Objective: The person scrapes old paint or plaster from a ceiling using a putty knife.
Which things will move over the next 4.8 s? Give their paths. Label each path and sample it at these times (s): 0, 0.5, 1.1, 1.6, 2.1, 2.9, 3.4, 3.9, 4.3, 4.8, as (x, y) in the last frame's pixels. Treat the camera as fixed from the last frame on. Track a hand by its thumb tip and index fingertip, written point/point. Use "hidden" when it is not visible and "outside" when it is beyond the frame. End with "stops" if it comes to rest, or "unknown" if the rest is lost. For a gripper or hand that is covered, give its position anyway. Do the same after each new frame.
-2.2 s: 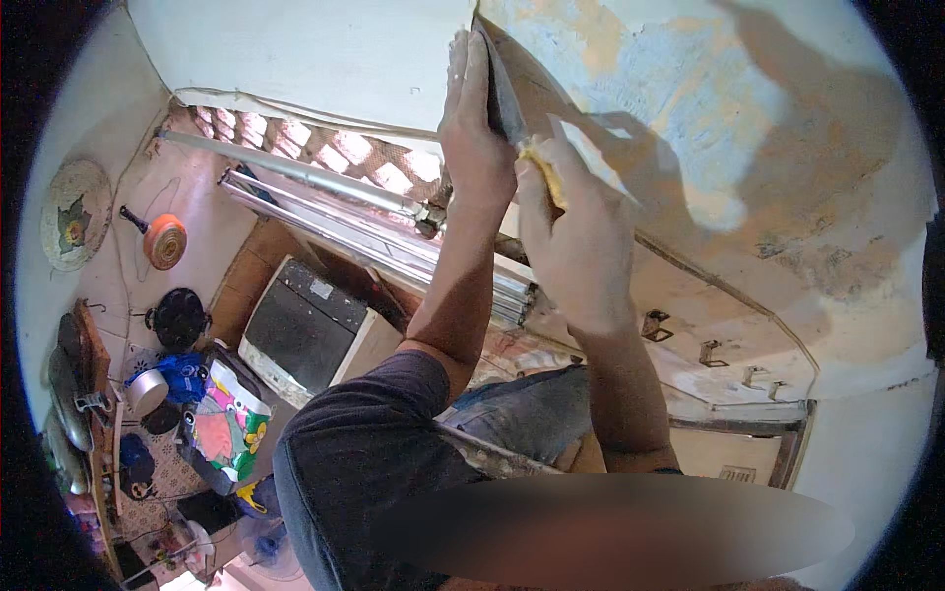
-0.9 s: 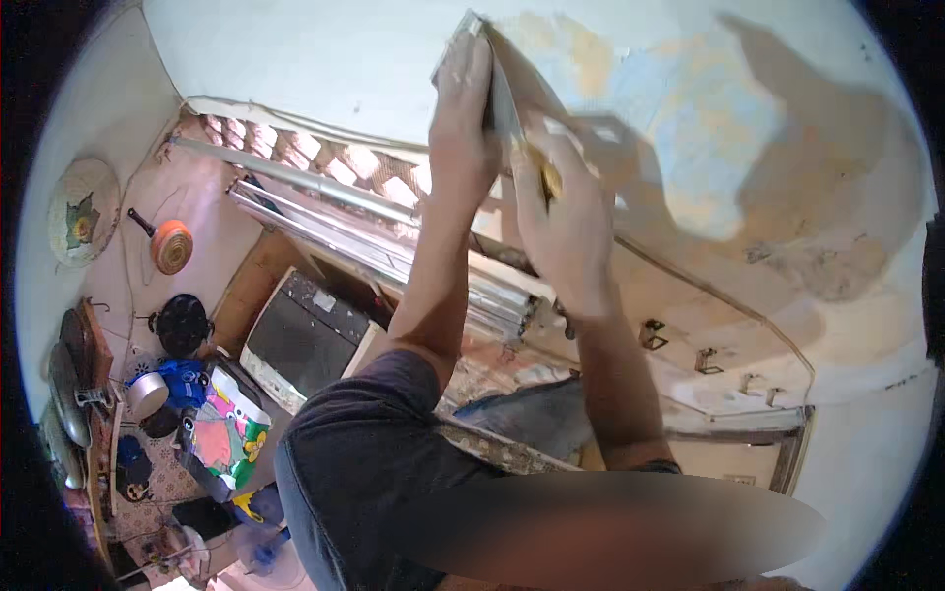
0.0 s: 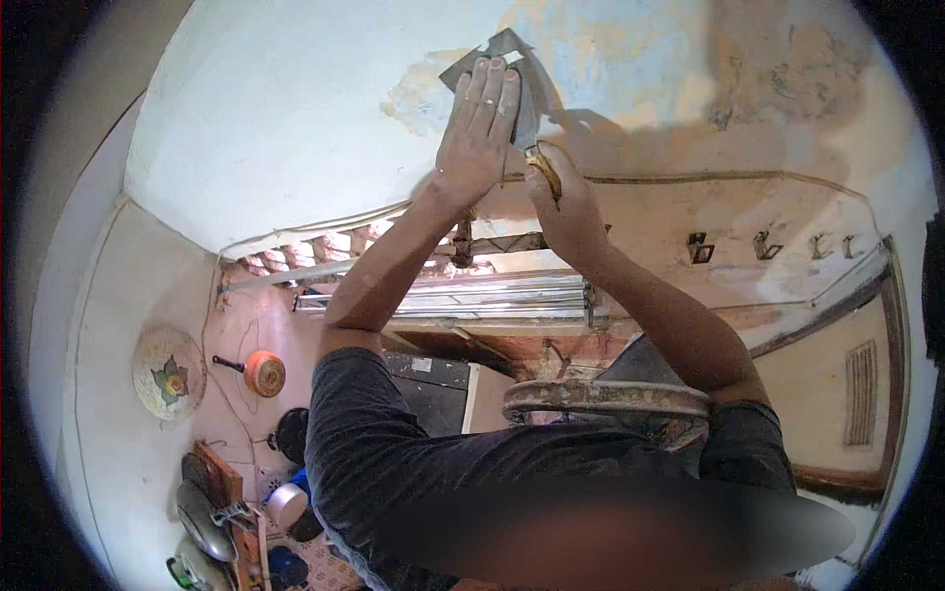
putty knife with yellow handle: (523, 130) (532, 117) (498, 87) (487, 137) (745, 324) (726, 369) (749, 314) (693, 175) (661, 141) (669, 133)
left hand: (506, 120)/(515, 73) (514, 113)/(515, 66) (492, 89)/(484, 38) (492, 156)/(457, 93) (615, 356)/(623, 352) (632, 337)/(630, 332) (650, 323)/(659, 297) (648, 230)/(651, 203) (628, 154)/(628, 143) (605, 80)/(627, 112)
right hand: (535, 171)/(540, 147) (550, 162)/(550, 136) (528, 138)/(527, 117) (530, 156)/(535, 150) (749, 350)/(743, 347) (721, 384)/(717, 387) (747, 337)/(739, 331) (671, 215)/(673, 191) (635, 174)/(682, 129) (616, 169)/(681, 128)

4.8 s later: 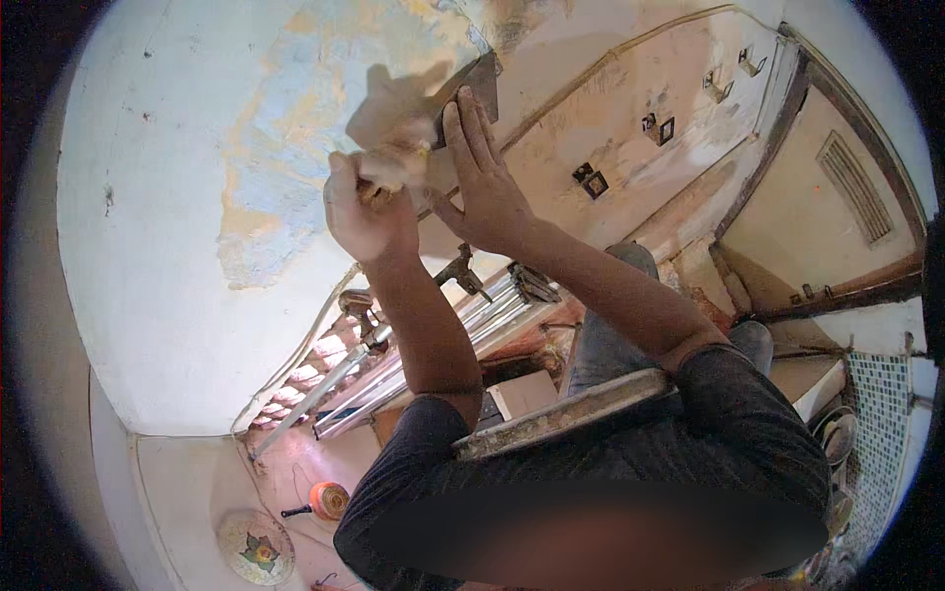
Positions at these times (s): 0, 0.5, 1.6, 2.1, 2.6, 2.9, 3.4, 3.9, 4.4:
putty knife with yellow handle: (439, 130) (461, 115) (461, 103) (474, 97) (457, 99) (475, 96) stops
left hand: (329, 155)/(373, 159) (330, 137)/(379, 187) (367, 96)/(402, 117) (447, 100)/(450, 124) (460, 106)/(429, 116) (476, 111)/(444, 133) (476, 111)/(446, 123) (474, 113)/(443, 124) (477, 117)/(436, 138)
right hand: (429, 195)/(455, 110) (457, 183)/(477, 91) (478, 173)/(484, 79) (489, 172)/(493, 83) unknown

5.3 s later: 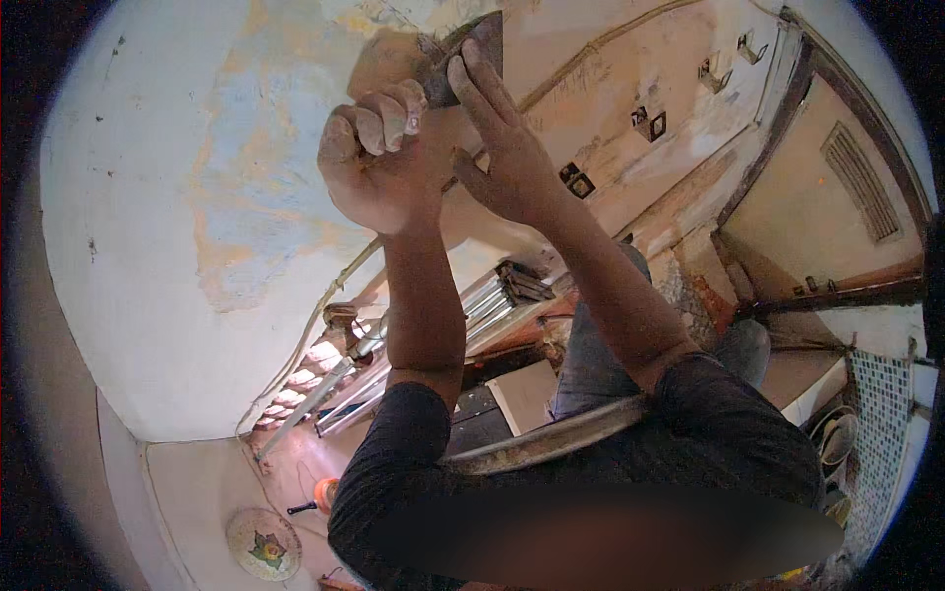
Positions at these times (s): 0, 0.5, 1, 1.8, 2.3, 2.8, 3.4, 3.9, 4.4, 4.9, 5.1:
putty knife with yellow handle: (437, 86) (458, 77) (437, 101) (455, 85) (484, 67) (474, 58) (494, 32) outside (542, 6) (561, 14) (481, 20)
left hand: (329, 124)/(366, 161) (344, 90)/(374, 143) (330, 115)/(362, 157) (376, 83)/(389, 136) (398, 56)/(419, 101) (410, 56)/(439, 62) outside/(434, 27) outside outside outside outside
right hand: (455, 154)/(457, 63) (473, 153)/(474, 55) (470, 164)/(464, 71) (479, 154)/(481, 61) (487, 149)/(496, 51) (491, 129)/(502, 31) (494, 101)/(523, 3) (497, 85)/outside (517, 72)/outside (519, 62)/outside (482, 109)/(521, 13)

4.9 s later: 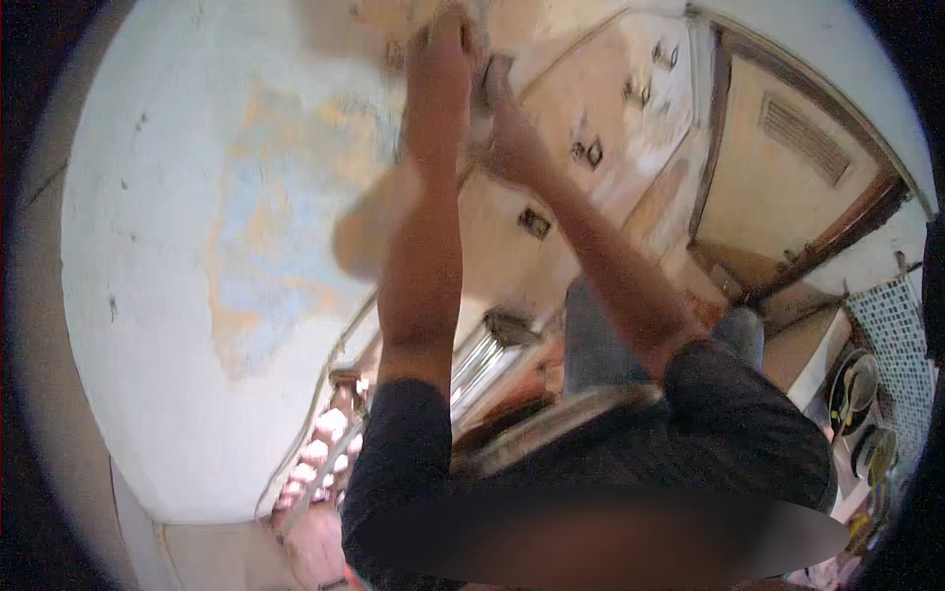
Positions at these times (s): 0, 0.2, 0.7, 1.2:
putty knife with yellow handle: (481, 80) (420, 99) (442, 95) (457, 87)
left hand: (462, 16)/(467, 34) (369, 63)/(386, 88) (421, 72)/(414, 69) (459, 96)/(468, 112)
right hand: (459, 127)/(486, 50) (436, 173)/(450, 86) (426, 181)/(457, 95) (449, 187)/(468, 106)

